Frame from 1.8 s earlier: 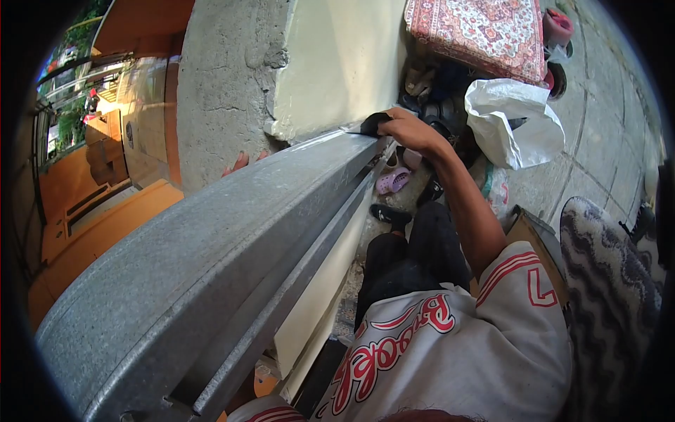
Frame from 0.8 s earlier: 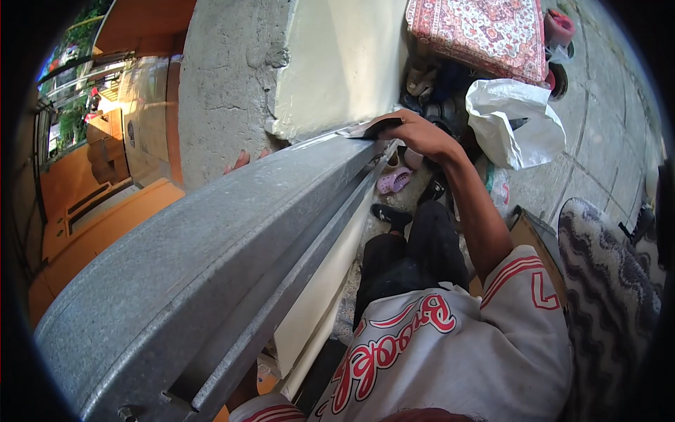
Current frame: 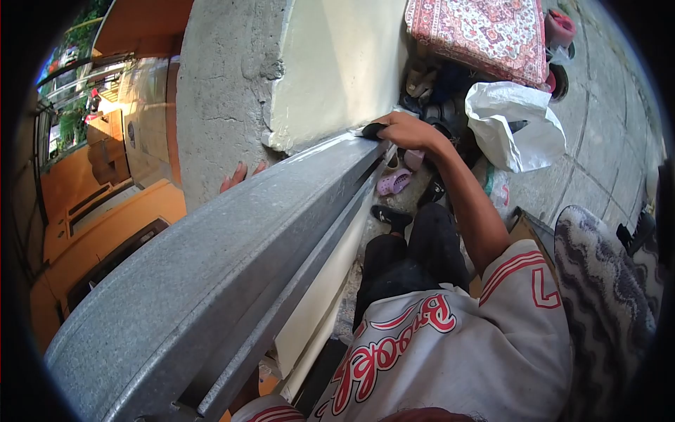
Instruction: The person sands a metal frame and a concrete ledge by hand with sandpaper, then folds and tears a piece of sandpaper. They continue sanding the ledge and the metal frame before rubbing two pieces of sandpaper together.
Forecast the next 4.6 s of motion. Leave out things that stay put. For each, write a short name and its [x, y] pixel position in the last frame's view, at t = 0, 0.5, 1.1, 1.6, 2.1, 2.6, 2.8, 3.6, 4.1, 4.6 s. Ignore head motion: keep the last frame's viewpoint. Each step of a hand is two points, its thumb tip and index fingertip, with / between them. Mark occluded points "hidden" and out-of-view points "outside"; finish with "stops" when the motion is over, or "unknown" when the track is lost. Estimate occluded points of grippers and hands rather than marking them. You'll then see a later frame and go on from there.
folded black sandpaper with tan backing: [370, 131] [367, 131] [371, 127] [361, 129] [353, 133] [364, 129] [356, 133] [367, 130] [365, 131] [394, 118]
right hand: [382, 136]/[368, 129] [385, 136]/[375, 135] [385, 133]/[368, 134] [382, 137]/[363, 136] [380, 135]/[353, 132] [386, 140]/[363, 131] [385, 139]/[358, 134] [391, 137]/[365, 130] [393, 138]/[364, 136] [407, 126]/[394, 119]

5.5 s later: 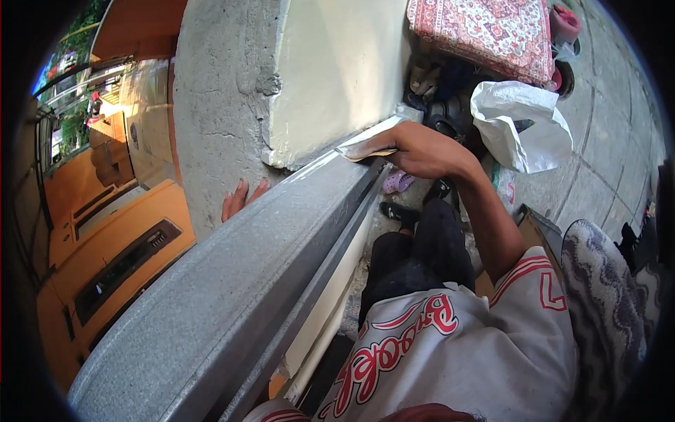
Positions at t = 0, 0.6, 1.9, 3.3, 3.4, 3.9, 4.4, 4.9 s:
folded black sandpaper with tan backing: [365, 145] [375, 147] [396, 117] [367, 147] [367, 143] [380, 154] [333, 378] [300, 406]
left hand: [276, 216]/[267, 192] [278, 212]/[265, 189] [281, 215]/[266, 193] [288, 232]/[288, 194] [289, 234]/[287, 191] [289, 237]/[283, 194] [318, 265]/[287, 232] [315, 271]/[285, 232]
right hand: [395, 154]/[357, 147] [400, 153]/[374, 145] [420, 128]/[394, 114] [364, 149]/[368, 155] [367, 146]/[376, 153] [392, 165]/[386, 150] [387, 380]/[377, 368] outside/[329, 419]

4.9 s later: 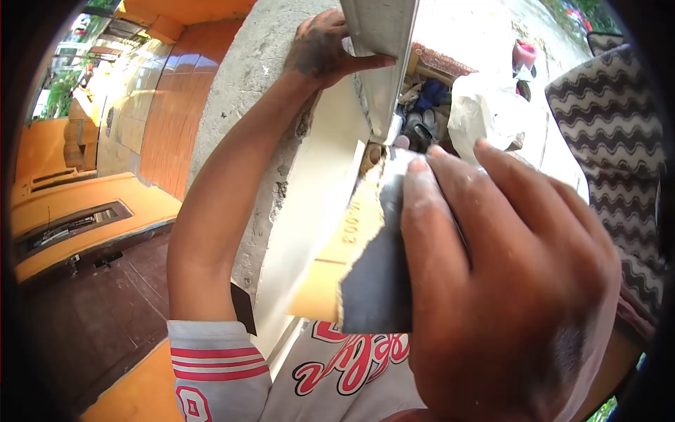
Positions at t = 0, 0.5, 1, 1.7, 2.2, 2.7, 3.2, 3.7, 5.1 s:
folded black sandpaper with tan backing: [364, 253] [355, 249] [329, 250] [330, 273] [459, 208] [506, 227] [499, 190] [497, 167] [466, 97]
left hand: [385, 68]/[368, 34] [390, 73]/[367, 27] [393, 65]/[385, 36] [387, 61]/[376, 31] [387, 61]/[375, 32] [389, 62]/[376, 35] [388, 61]/[372, 25] [387, 66]/[367, 29] [364, 38]/[336, 29]
right hand: [482, 213]/[472, 174] [445, 244]/[438, 209] [413, 253]/[410, 224] [381, 279]/[394, 245] [464, 218]/[467, 214] [507, 226]/[509, 229] [499, 191]/[505, 196] [498, 170]/[499, 162] [473, 99]/[467, 98]

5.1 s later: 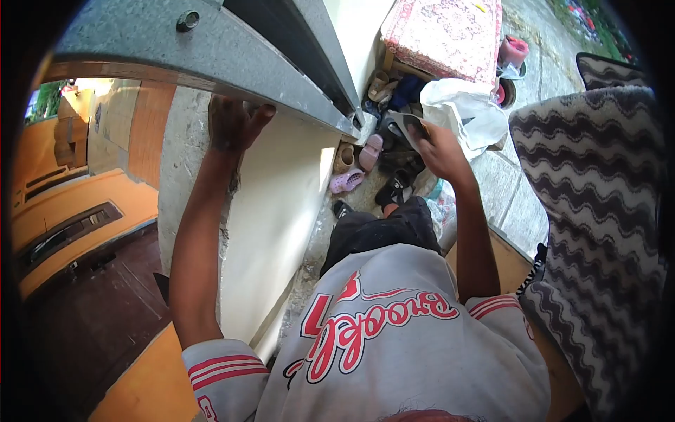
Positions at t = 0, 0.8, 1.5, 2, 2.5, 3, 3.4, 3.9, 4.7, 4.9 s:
folded black sandpaper with tan backing: [408, 128] [344, 130] [341, 133] [352, 137] [323, 149] [336, 131] [337, 139] [330, 132] [330, 131] [338, 136]
left hand: [270, 99]/[256, 78] [289, 103]/[271, 57] [301, 117]/[290, 75] [301, 127]/[290, 73] [297, 127]/[282, 72] [299, 121]/[279, 67] [305, 118]/[286, 67] stops
right hand: [414, 132]/[411, 127] [339, 136]/[332, 136] [334, 145]/[339, 139] [352, 155]/[352, 131] [327, 163]/[326, 140] [330, 135]/[338, 115] [337, 149]/[343, 125] [333, 156]/[342, 126] [332, 156]/[339, 122] [336, 161]/[342, 127]

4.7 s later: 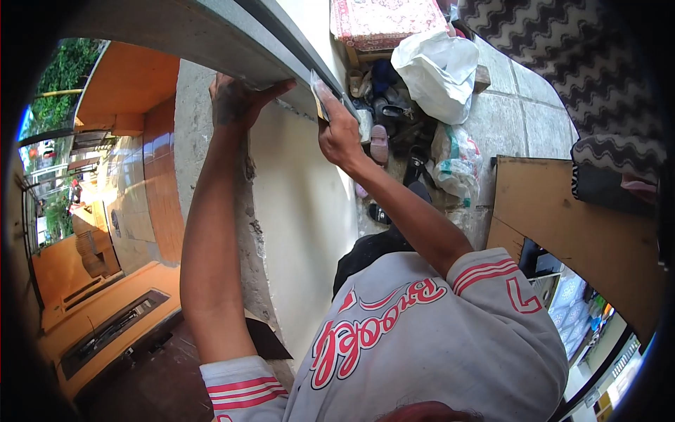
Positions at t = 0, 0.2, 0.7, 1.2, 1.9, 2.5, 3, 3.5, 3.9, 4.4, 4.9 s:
folded black sandpaper with tan backing: [319, 97] [329, 104] [325, 104] [324, 92] [323, 91] [337, 100] [315, 86] [347, 107] [317, 93] [331, 94] [363, 116]
left hand: [291, 88]/[254, 62] [291, 88]/[255, 61] [293, 88]/[255, 63] [290, 88]/[253, 63] [289, 91]/[253, 68] [290, 89]/[258, 78] [287, 88]/[258, 73] [288, 92]/[255, 81] [290, 91]/[258, 72] stops
right hand: [331, 118]/[323, 86] [338, 125]/[329, 95] [334, 126]/[327, 100] [334, 115]/[327, 89] [334, 113]/[328, 87] [340, 114]/[337, 97] [322, 111]/[316, 76] [346, 121]/[349, 103] [323, 112]/[319, 81] [334, 112]/[334, 89] [357, 123]/[355, 113]

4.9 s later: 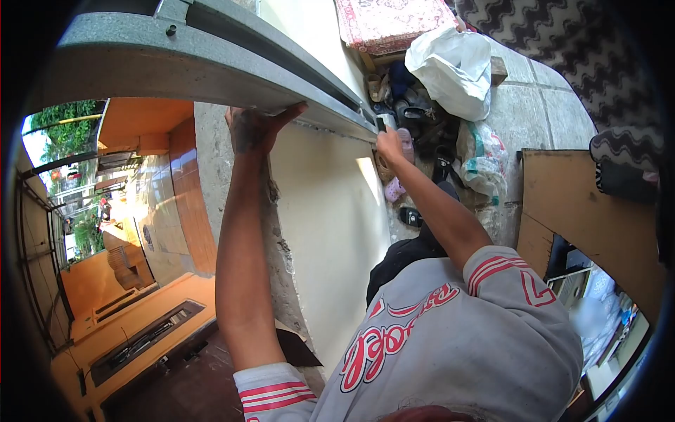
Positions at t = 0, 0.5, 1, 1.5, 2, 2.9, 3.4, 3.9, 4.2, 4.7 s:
folded black sandpaper with tan backing: [382, 124] [338, 114] [313, 96] [369, 119] [357, 126] [398, 120] [403, 96] [375, 115] [366, 110] [347, 109]
right hand: [376, 133]/[374, 122] [346, 133]/[339, 109] [325, 120]/[314, 87] [370, 138]/[371, 119] [360, 146]/[357, 125] [400, 128]/[403, 115] [391, 108]/[400, 92] [375, 113]/[372, 109] [365, 106]/[362, 106] [344, 124]/[343, 104]

